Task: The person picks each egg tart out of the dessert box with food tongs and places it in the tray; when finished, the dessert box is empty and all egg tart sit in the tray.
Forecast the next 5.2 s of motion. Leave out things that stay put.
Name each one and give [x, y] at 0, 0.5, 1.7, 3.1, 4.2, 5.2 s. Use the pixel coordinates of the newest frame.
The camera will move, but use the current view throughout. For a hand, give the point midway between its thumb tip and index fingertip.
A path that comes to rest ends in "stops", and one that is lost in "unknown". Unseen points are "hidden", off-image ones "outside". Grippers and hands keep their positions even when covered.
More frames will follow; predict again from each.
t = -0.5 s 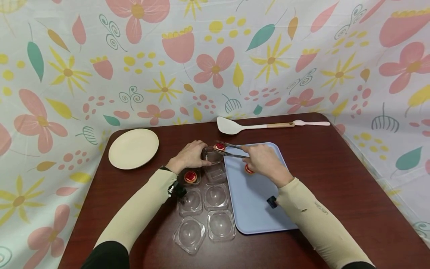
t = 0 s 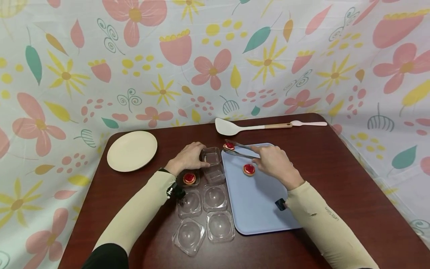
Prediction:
metal food tongs: [245, 152] [256, 152] [267, 159] [258, 157] [235, 160] [214, 166]
egg tart with red topping: [229, 146] [241, 146] [251, 154] [249, 156] stops
right hand: [258, 155] [271, 156] [281, 165] [270, 160] [249, 161] [227, 165]

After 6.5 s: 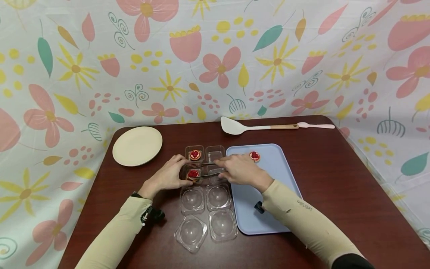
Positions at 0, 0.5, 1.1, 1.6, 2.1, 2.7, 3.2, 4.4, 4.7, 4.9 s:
metal food tongs: [211, 170] [209, 172] [208, 173] [209, 173] [210, 172] [214, 169] [224, 167] [250, 166] [257, 169] [261, 172]
egg tart with red topping: [193, 175] [193, 175] [193, 174] [194, 174] [196, 173] [199, 169] [207, 166] [234, 164] [241, 167] [244, 170]
right hand: [223, 169] [221, 171] [219, 174] [221, 175] [223, 174] [226, 170] [235, 167] [262, 169] [271, 174] [275, 177]

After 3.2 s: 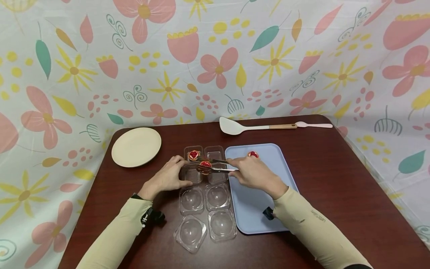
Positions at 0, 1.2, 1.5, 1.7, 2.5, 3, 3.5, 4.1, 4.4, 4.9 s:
metal food tongs: [222, 167] [249, 165] [255, 169] [259, 172] [265, 182] [266, 184] [266, 183] [265, 178] [261, 173] [252, 167]
egg tart with red topping: [206, 166] [232, 164] [239, 167] [242, 170] [248, 179] stops
right hand: [234, 167] [261, 168] [269, 173] [273, 176] [280, 187] [280, 188] [280, 187] [278, 182] [275, 178] [266, 170]

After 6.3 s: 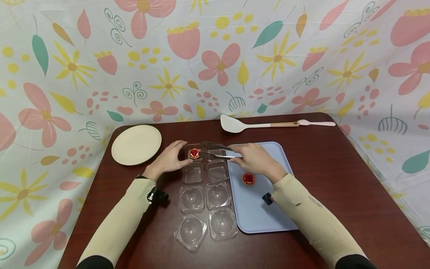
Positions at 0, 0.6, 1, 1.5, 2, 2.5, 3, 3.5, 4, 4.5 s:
metal food tongs: [223, 152] [217, 151] [213, 151] [210, 151] [209, 151] [208, 151] [208, 152] [208, 152] [210, 150] [217, 147]
egg tart with red topping: [194, 153] [194, 153] [194, 153] [194, 153] [194, 153] [195, 153] [196, 153] [195, 153] [196, 151] [202, 147]
right hand: [236, 153] [228, 151] [226, 151] [222, 151] [221, 151] [221, 154] [221, 156] [222, 156] [224, 154] [230, 151]

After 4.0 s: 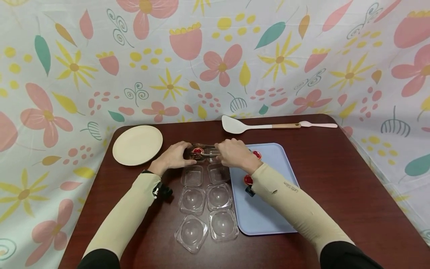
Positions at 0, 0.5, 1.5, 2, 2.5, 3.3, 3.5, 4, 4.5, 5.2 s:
metal food tongs: [212, 151] [218, 148] [237, 148] [246, 152] [253, 155] [261, 161] [260, 161] [260, 163] [263, 162] [278, 157]
egg tart with red topping: [198, 152] [203, 147] [221, 145] [229, 149] [236, 153] [243, 158] stops
right hand: [225, 155] [231, 152] [249, 150] [259, 154] [265, 159] [273, 165] [273, 165] [273, 167] [275, 165] [291, 163]

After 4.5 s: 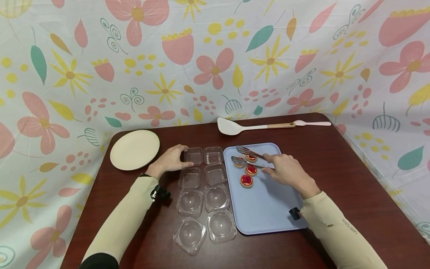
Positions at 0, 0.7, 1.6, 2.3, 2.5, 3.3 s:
metal food tongs: [258, 161] [273, 156] [301, 159] [308, 163] [309, 164] [309, 167]
right hand: [270, 164] [285, 162] [309, 161] [317, 165] [319, 166] [319, 169]

